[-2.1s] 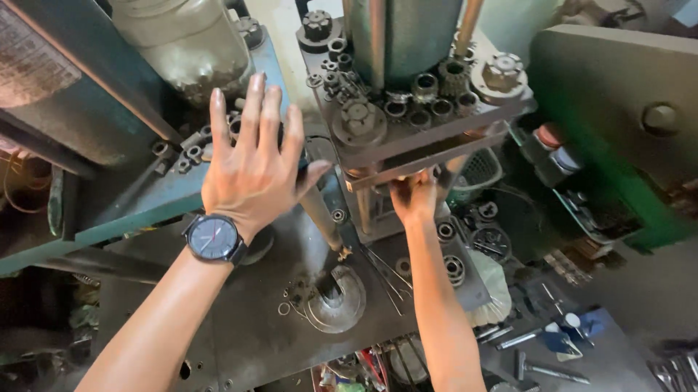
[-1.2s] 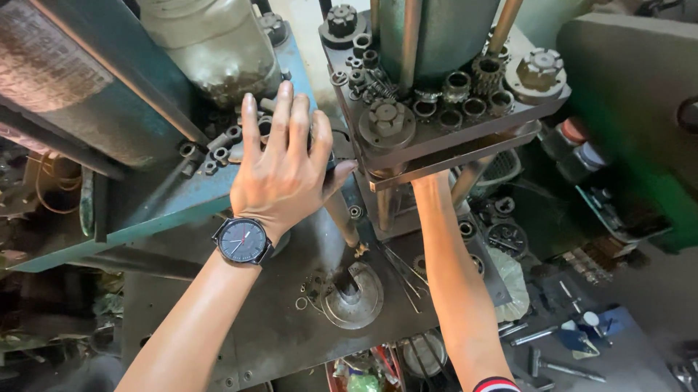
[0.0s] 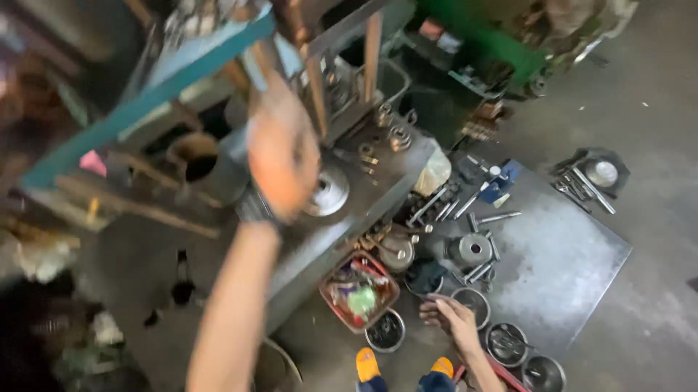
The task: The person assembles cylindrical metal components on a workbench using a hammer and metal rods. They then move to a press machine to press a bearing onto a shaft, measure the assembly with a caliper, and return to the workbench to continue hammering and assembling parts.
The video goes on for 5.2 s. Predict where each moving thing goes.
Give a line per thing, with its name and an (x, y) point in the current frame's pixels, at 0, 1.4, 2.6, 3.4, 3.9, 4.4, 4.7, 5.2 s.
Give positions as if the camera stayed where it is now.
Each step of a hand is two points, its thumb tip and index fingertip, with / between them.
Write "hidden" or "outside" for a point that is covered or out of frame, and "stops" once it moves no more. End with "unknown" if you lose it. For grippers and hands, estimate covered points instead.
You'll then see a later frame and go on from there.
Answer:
left hand: (312, 142)/(300, 114) (400, 253)/(386, 245) (422, 246)/(411, 241) stops
right hand: (443, 299)/(431, 294) (401, 217)/(401, 210) (398, 215)/(397, 207) (399, 216)/(398, 208) (400, 217)/(399, 210) (397, 212)/(397, 207) stops

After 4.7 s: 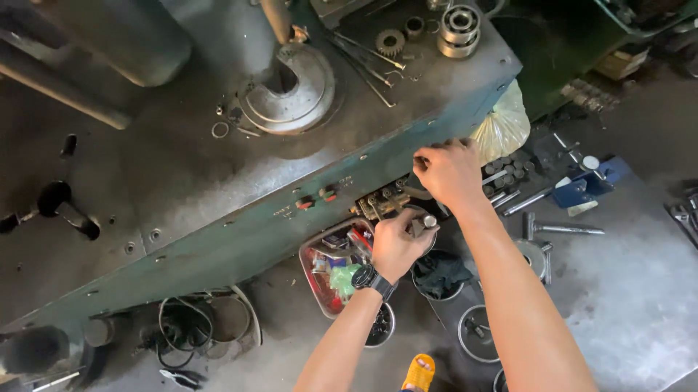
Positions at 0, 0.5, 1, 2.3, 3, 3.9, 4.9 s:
press control lever with metal knob: (421, 168) (423, 165) (421, 167) (424, 168) (424, 169) hidden (444, 224)
right hand: (417, 163)/(420, 159) (418, 163)/(419, 157) (417, 164)/(418, 158) (416, 165)/(418, 159) (417, 165)/(418, 159) (409, 157)/(413, 154) (445, 231)/(448, 229)

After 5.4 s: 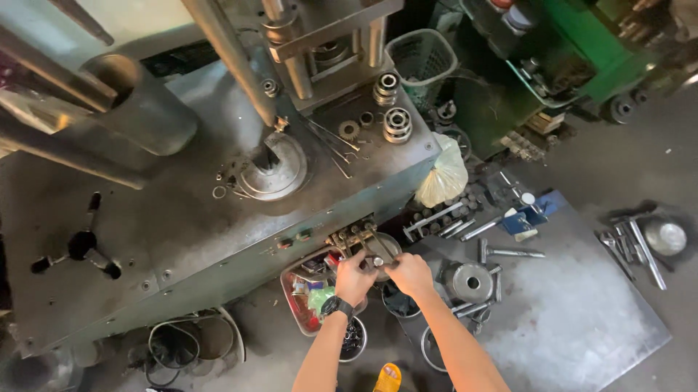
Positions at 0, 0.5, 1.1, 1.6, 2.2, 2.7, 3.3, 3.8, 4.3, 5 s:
steel crankshaft with connecting rod: (330, 50) (330, 50) (330, 50) (330, 50) (330, 50) (330, 50) (330, 50) (330, 50) (330, 50) (361, 82)
left hand: (377, 269)/(374, 255) (377, 269)/(372, 255) (377, 269)/(371, 257) (377, 270)/(372, 258) (378, 271)/(367, 255) (314, 278)/(315, 274) (272, 253)/(298, 235) (319, 248)/(322, 241) outside outside
right hand: (387, 267)/(393, 265) (386, 266)/(397, 266) (388, 265)/(397, 264) (390, 265)/(398, 263) (390, 266)/(398, 264) (391, 261)/(401, 261) (394, 262)/(404, 266) (393, 259)/(404, 262) (368, 143)/(377, 145) outside

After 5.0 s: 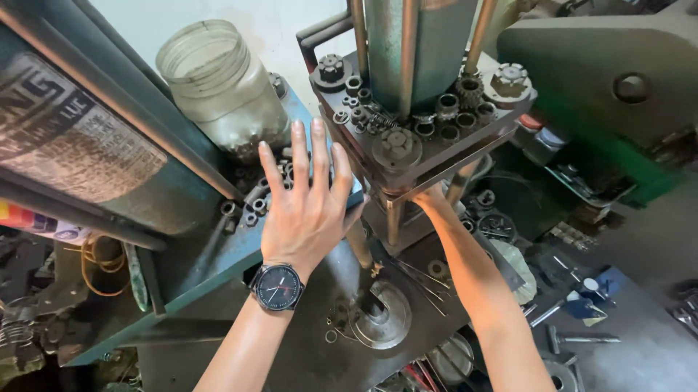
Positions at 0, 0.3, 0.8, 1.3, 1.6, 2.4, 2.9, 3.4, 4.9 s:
steel crankshaft with connecting rod: (446, 227) (466, 246) (503, 283) outside outside outside hidden hidden hidden
left hand: (360, 195)/(335, 142) (362, 198)/(335, 143) (377, 220)/(351, 146) outside outside outside unknown
right hand: (396, 171)/(405, 165) (417, 173)/(426, 171) (534, 287)/(527, 298) outside outside outside unknown

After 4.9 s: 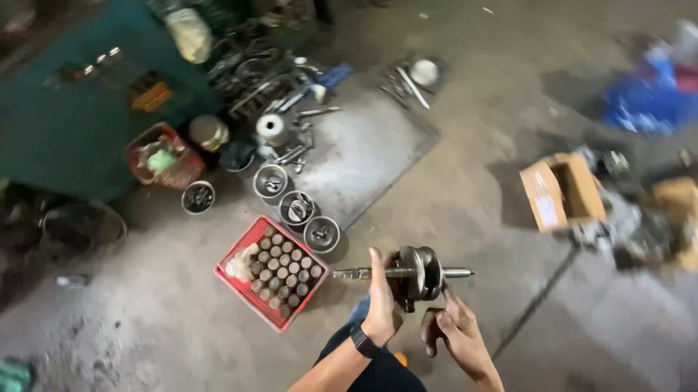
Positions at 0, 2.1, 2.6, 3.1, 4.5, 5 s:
steel crankshaft with connecting rod: (418, 273) (282, 156) hidden hidden (293, 135) (295, 137)
steel vernier caliper: (249, 99) (249, 99) (248, 104) (250, 88) (283, 114) (284, 114)
left hand: (370, 249)/(407, 250) (269, 163)/(272, 154) unknown
right hand: (439, 310)/(431, 273) (289, 114)/(287, 116) (260, 98)/(256, 96) (267, 93)/(262, 89) (290, 119)/(277, 120) (292, 121)/(278, 121)

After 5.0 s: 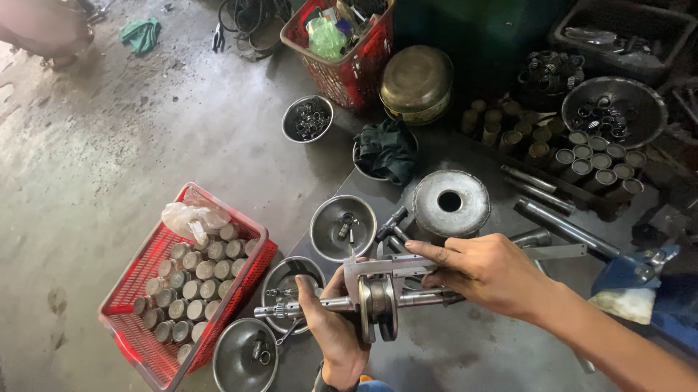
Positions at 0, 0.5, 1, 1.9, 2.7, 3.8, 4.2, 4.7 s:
steel crankshaft with connecting rod: (376, 304) (397, 297) (387, 296) (385, 284) (374, 253) (351, 246) (369, 225) (440, 190)
steel vernier caliper: (431, 262) (559, 76) (536, 127) (527, 129) stops
left hand: (294, 278)/(363, 259) (335, 269)/(387, 264) (321, 296)/(364, 276) (341, 251)/(395, 255) (334, 241)/(368, 223) (302, 238)/(347, 212) (326, 219)/(350, 204) (439, 177)/(433, 172)
right hand: (429, 285)/(406, 241) (552, 110)/(568, 81) (514, 130)/(520, 121) (410, 277)/(384, 252) (395, 258)/(398, 241) (391, 297)/(372, 257) (421, 284)/(410, 256) (477, 302)/(470, 288)

